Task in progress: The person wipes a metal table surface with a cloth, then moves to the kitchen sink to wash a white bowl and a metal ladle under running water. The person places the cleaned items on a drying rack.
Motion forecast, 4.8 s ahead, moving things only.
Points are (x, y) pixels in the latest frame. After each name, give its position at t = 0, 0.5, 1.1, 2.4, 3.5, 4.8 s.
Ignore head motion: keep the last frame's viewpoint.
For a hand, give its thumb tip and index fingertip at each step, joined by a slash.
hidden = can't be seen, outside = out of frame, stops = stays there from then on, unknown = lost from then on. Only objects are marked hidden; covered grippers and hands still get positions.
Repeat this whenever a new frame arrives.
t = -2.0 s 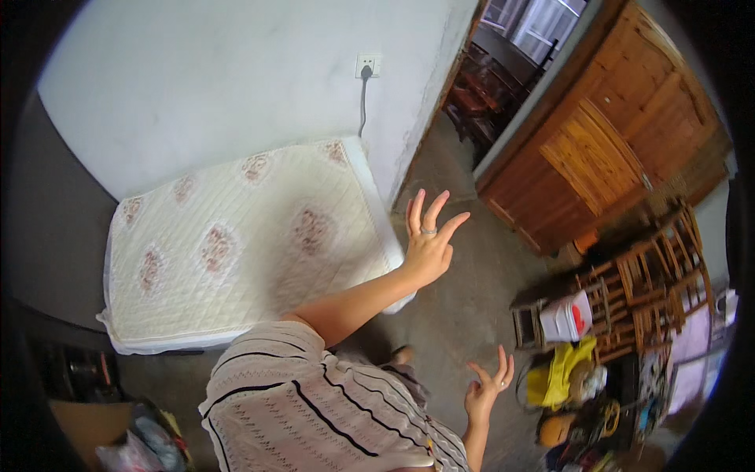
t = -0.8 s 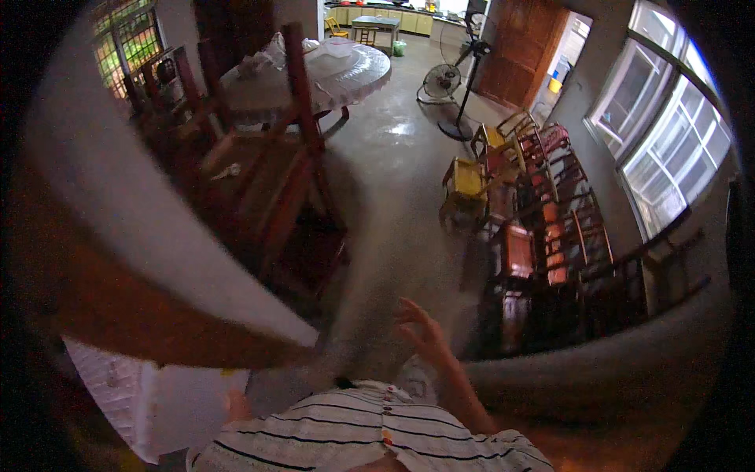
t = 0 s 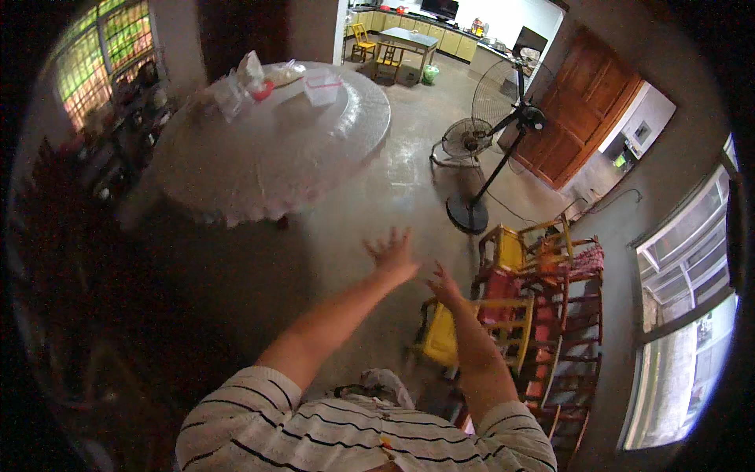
left hand: (415, 265)/(407, 230) (387, 120)/(392, 108) (422, 79)/(417, 69) (432, 45)/(432, 41) (415, 34)/(411, 32) (417, 32)/(414, 30)
right hand: (427, 281)/(434, 263) (438, 145)/(445, 138) (417, 83)/(423, 73) (475, 84)/(482, 85) (417, 34)/(416, 33) (420, 32)/(418, 29)

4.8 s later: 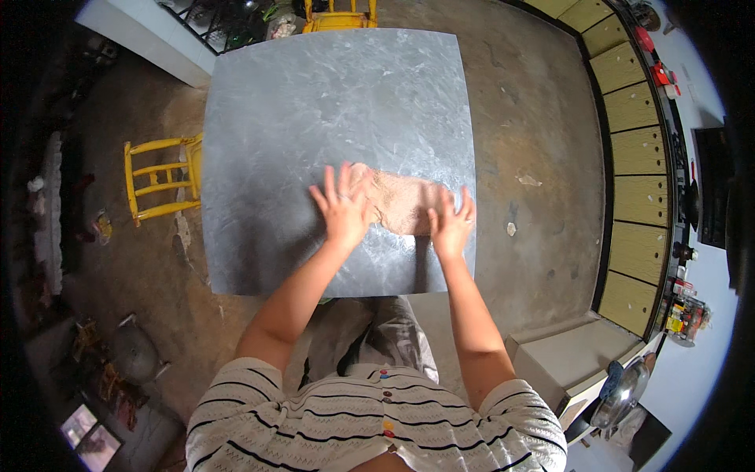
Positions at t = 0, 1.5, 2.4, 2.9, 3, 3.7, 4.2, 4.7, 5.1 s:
pink cloth: (399, 201) (384, 212) (318, 50) (321, 111) (327, 157) (267, 97) (254, 94) (267, 274) (230, 167)
left hand: (375, 202)/(372, 177) (374, 229)/(374, 207) (312, 51)/(303, 37) (319, 123)/(310, 100) (327, 173)/(315, 150) (260, 103)/(252, 87) (253, 103)/(236, 91) (271, 285)/(256, 268) (233, 177)/(215, 164)
right hand: (435, 209)/(444, 189) (389, 232)/(397, 207) (321, 51)/(324, 33) (331, 118)/(322, 101) (338, 172)/(329, 150) (274, 103)/(267, 82) (265, 96)/(253, 78) (285, 281)/(270, 264) (244, 171)/(228, 154)

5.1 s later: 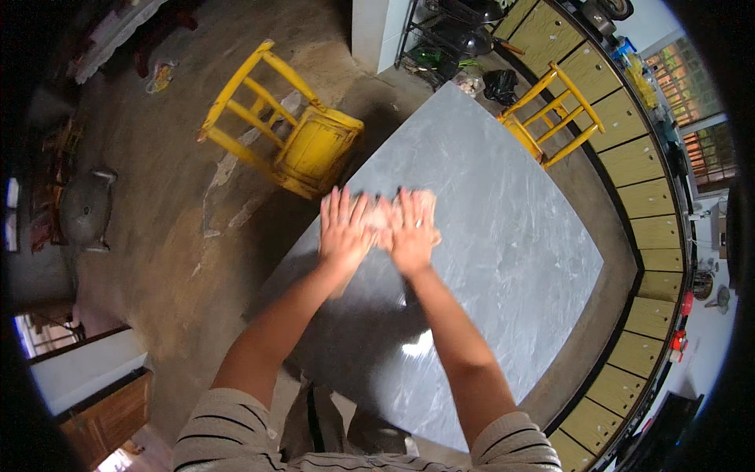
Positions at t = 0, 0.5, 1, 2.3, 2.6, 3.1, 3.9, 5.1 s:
pink cloth: (379, 217) (440, 99) (567, 222) (538, 325) (577, 238) (491, 309) (496, 172) (348, 335)
left hand: (368, 226)/(364, 195) (435, 104)/(431, 81) (566, 233)/(575, 213) (529, 328)/(545, 316) (577, 241)/(585, 224) (478, 317)/(493, 293) (489, 172)/(497, 152) (340, 345)/(338, 320)
right hand: (383, 230)/(387, 200) (443, 108)/(452, 89) (567, 231)/(580, 221) (530, 333)/(551, 321) (576, 239)/(591, 232) (481, 318)/(503, 302) (492, 179)/(507, 162) (353, 344)/(357, 318)

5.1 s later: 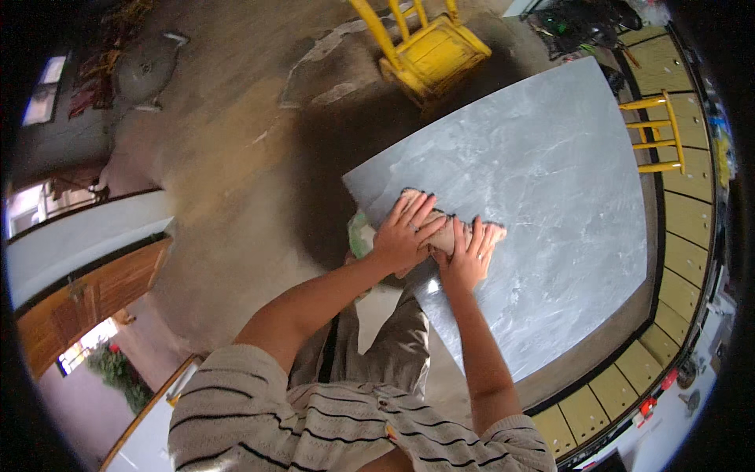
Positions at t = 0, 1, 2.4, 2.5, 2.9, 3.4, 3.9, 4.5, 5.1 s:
pink cloth: (445, 232) (554, 93) (568, 307) (580, 296) (604, 268) (635, 255) (675, 293) (718, 248) (716, 195)
left hand: (434, 240)/(445, 213) (551, 106)/(563, 86) (564, 311)/(581, 300) (576, 302)/(591, 288) (601, 276)/(614, 260) (635, 262)/(641, 251) (681, 293)/(679, 281) (724, 248)/(720, 246) (717, 154)/(712, 145)
right hand: (442, 245)/(460, 218) (557, 105)/(570, 89) (563, 319)/(582, 312) (576, 310)/(593, 302) (599, 283)/(614, 272) (635, 264)/(639, 253) (686, 289)/(684, 285) (718, 247)/(720, 245) (717, 201)/(718, 196)

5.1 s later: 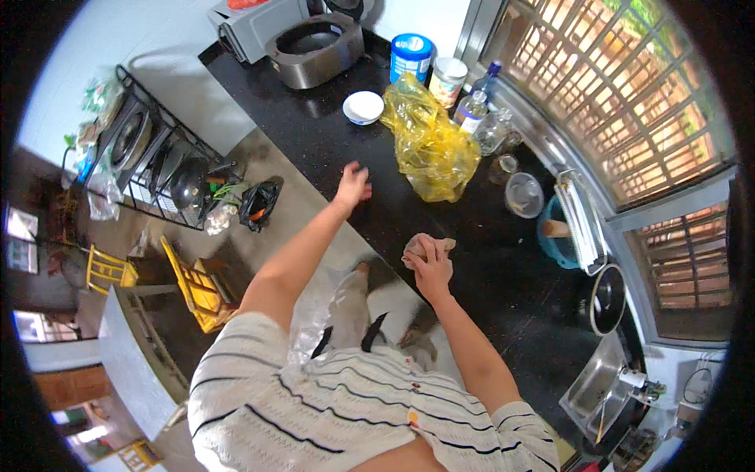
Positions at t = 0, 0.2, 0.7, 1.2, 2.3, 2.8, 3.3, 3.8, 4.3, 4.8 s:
pink cloth: (423, 249) (440, 246) (473, 245) (473, 232) (546, 378) stops
white bowl with blue rim: (363, 107) (365, 106) (384, 134) (492, 318) (605, 404) (624, 405) (631, 406) (630, 402) (615, 385) (611, 391)
left hand: (367, 170)/(357, 163) (366, 128)/(348, 125) (373, 159)/(369, 139) (451, 308)/(451, 272) (579, 393)/(582, 372) (602, 396)/(605, 378) (608, 401)/(610, 384) (607, 397)/(606, 382) (590, 386)/(593, 373) (605, 374)/(596, 368)
right hand: (424, 264)/(416, 255) (437, 259)/(430, 247) (463, 273)/(474, 255) (450, 255)/(463, 238) (556, 403)/(564, 395) (606, 391)/(607, 388) (623, 366)/(620, 364) (621, 371)/(615, 372) (595, 374)/(597, 369) (604, 381)/(603, 382)

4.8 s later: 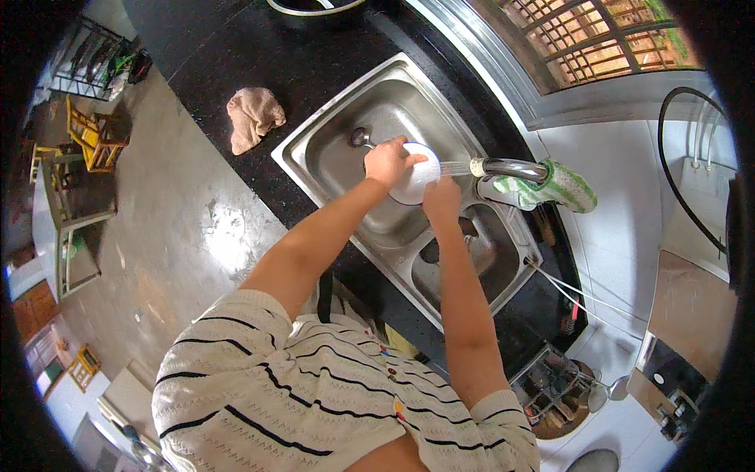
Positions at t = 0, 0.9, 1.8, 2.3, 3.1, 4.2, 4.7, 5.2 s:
white bowl with blue rim: (414, 173) (407, 168) (427, 165) (427, 180) (404, 173) (410, 170) (397, 183) (396, 180)
green and white striped dishcloth: (552, 189) (552, 189) (561, 204) (452, 208) (429, 157) hidden (409, 164) (405, 158)
left hand: (425, 162)/(403, 148) (392, 170)/(390, 151) (409, 183)/(405, 148) (416, 173)/(414, 160) (396, 153)/(399, 150) (396, 158)/(401, 148) (384, 182)/(388, 158) (382, 173)/(393, 148)
right hand: (431, 182)/(433, 187) (423, 147)/(432, 145) (565, 219)/(571, 204) (442, 200)/(452, 187) (407, 162)/(408, 157) (390, 179)/(390, 180) (413, 168)/(418, 158) (399, 160)/(418, 146)

